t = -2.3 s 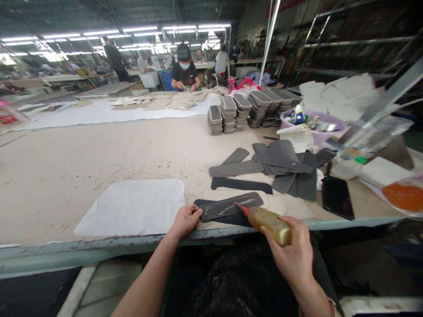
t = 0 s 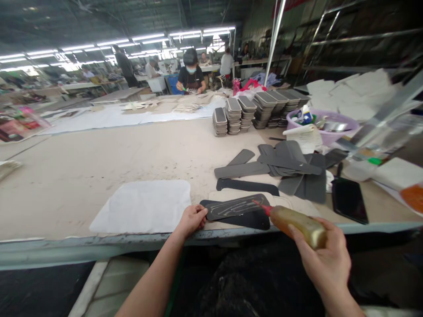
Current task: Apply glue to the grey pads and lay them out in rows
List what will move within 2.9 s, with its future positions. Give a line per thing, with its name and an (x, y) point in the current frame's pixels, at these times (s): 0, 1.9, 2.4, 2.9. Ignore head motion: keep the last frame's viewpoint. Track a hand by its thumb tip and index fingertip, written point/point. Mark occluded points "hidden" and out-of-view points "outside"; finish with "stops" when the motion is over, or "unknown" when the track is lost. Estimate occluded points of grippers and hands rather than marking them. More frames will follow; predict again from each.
yellow glue bottle with red nozzle: (296, 225) hidden hidden (304, 211)
grey pad: (237, 208) (190, 117) (201, 133) (208, 144)
left hand: (208, 210)/(206, 216) (176, 112)/(176, 111) unknown

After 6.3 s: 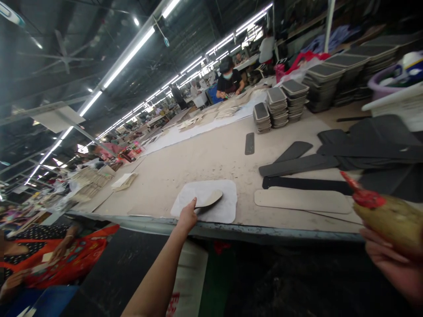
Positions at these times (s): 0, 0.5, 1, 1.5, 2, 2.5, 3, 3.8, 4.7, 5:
yellow glue bottle with red nozzle: hidden hidden (400, 219) outside (421, 222) (392, 223) (292, 196) (270, 179) (273, 182) (277, 181)
black pad with beige back: (209, 202) (212, 223) (245, 215) (345, 248) (341, 253) (324, 250) (291, 242) (279, 222) (280, 224) (286, 234)
left hand: (193, 215)/(198, 201) (204, 235)/(216, 225) (241, 233)/(244, 207) (368, 279)/(379, 254) (390, 245)/(362, 218) (336, 217)/(331, 219) (298, 226)/(295, 214) (266, 188)/(273, 192) (268, 191)/(272, 193) (280, 212)/(280, 203)

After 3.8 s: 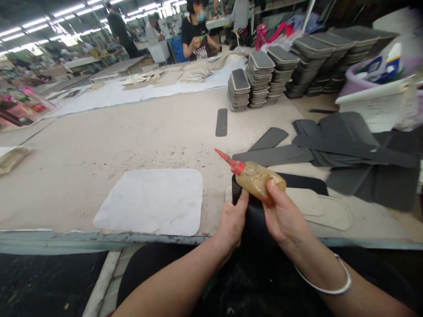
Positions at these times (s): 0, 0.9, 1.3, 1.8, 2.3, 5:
yellow glue bottle with red nozzle: (259, 180) (260, 185) (265, 184) (259, 185) (308, 153) (390, 199)
black pad with beige back: (254, 229) (257, 233) (265, 247) (258, 239) (258, 223) (261, 253)
left hand: (248, 190)/(251, 193) (249, 194)/(250, 194) (264, 227)/(262, 211) (245, 194)/(251, 196) (269, 227)/(266, 209) (264, 253)/(274, 227)
right hand: (268, 179)/(262, 173) (270, 185)/(263, 178) (275, 182)/(263, 176) (274, 183)/(261, 176) (319, 163)/(297, 161) (394, 291)/(413, 265)

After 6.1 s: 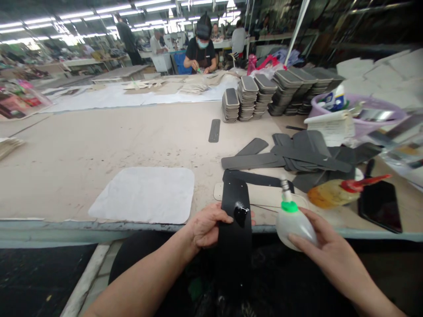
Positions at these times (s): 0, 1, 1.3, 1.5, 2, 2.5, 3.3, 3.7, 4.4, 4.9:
black pad with beige back: (235, 233) (231, 217) (231, 222) (224, 227) (204, 246) (207, 250) (202, 258) (220, 248) (192, 228) (198, 232)
left hand: (235, 224)/(245, 210) (228, 210)/(236, 196) (224, 220)/(239, 203) (218, 227)/(234, 205) (197, 257)/(207, 229) (199, 259)/(211, 229) (194, 250)/(205, 218) (209, 266)/(223, 231) (178, 228)/(181, 204) (188, 231)/(190, 208)

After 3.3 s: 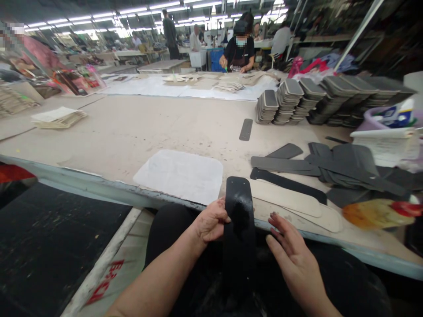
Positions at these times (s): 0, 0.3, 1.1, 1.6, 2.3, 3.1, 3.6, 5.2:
black pad with beige back: (239, 231) (250, 229) (226, 206) (228, 210) (232, 215) (215, 183) (236, 151) (201, 180)
left hand: (232, 223)/(244, 200) (242, 239)/(259, 215) (217, 203)/(221, 184) (224, 208)/(228, 189) (231, 216)/(237, 195) (232, 174)/(231, 162) (236, 155)/(244, 142) (211, 181)/(205, 182)
right hand: (271, 240)/(276, 216) (249, 210)/(271, 190) (246, 251)/(235, 236) (245, 255)/(243, 248) (258, 233)/(257, 208) (264, 251)/(259, 257) (262, 240)/(253, 235) unknown

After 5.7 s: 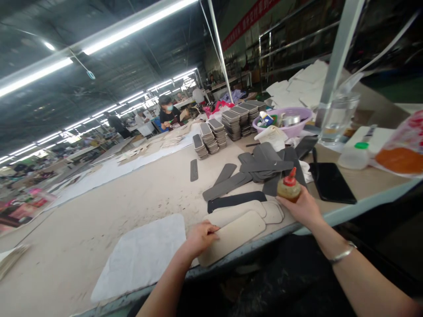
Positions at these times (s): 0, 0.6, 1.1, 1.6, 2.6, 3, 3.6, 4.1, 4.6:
yellow glue bottle with red nozzle: (289, 188) (287, 190) (286, 191) (284, 192) (286, 195) (289, 193) (277, 200) (264, 207) (260, 231)
black pad with beige back: (233, 237) (247, 227) (244, 221) (225, 218) (243, 176) stops
bunch of beige and black pads: (237, 210) (237, 210) (248, 202) (232, 216) (248, 176) stops
grey pad: (226, 185) (226, 185) (226, 185) (226, 185) (231, 182) (224, 186) (195, 200) (221, 235) (214, 240)
left hand: (217, 237)/(224, 235) (241, 235)/(234, 205) (237, 227)/(233, 202) (235, 211)/(233, 202) (237, 173)/(230, 170) (218, 197)/(213, 188) (185, 209)/(189, 205) (199, 240)/(197, 227) (198, 259)/(200, 264)

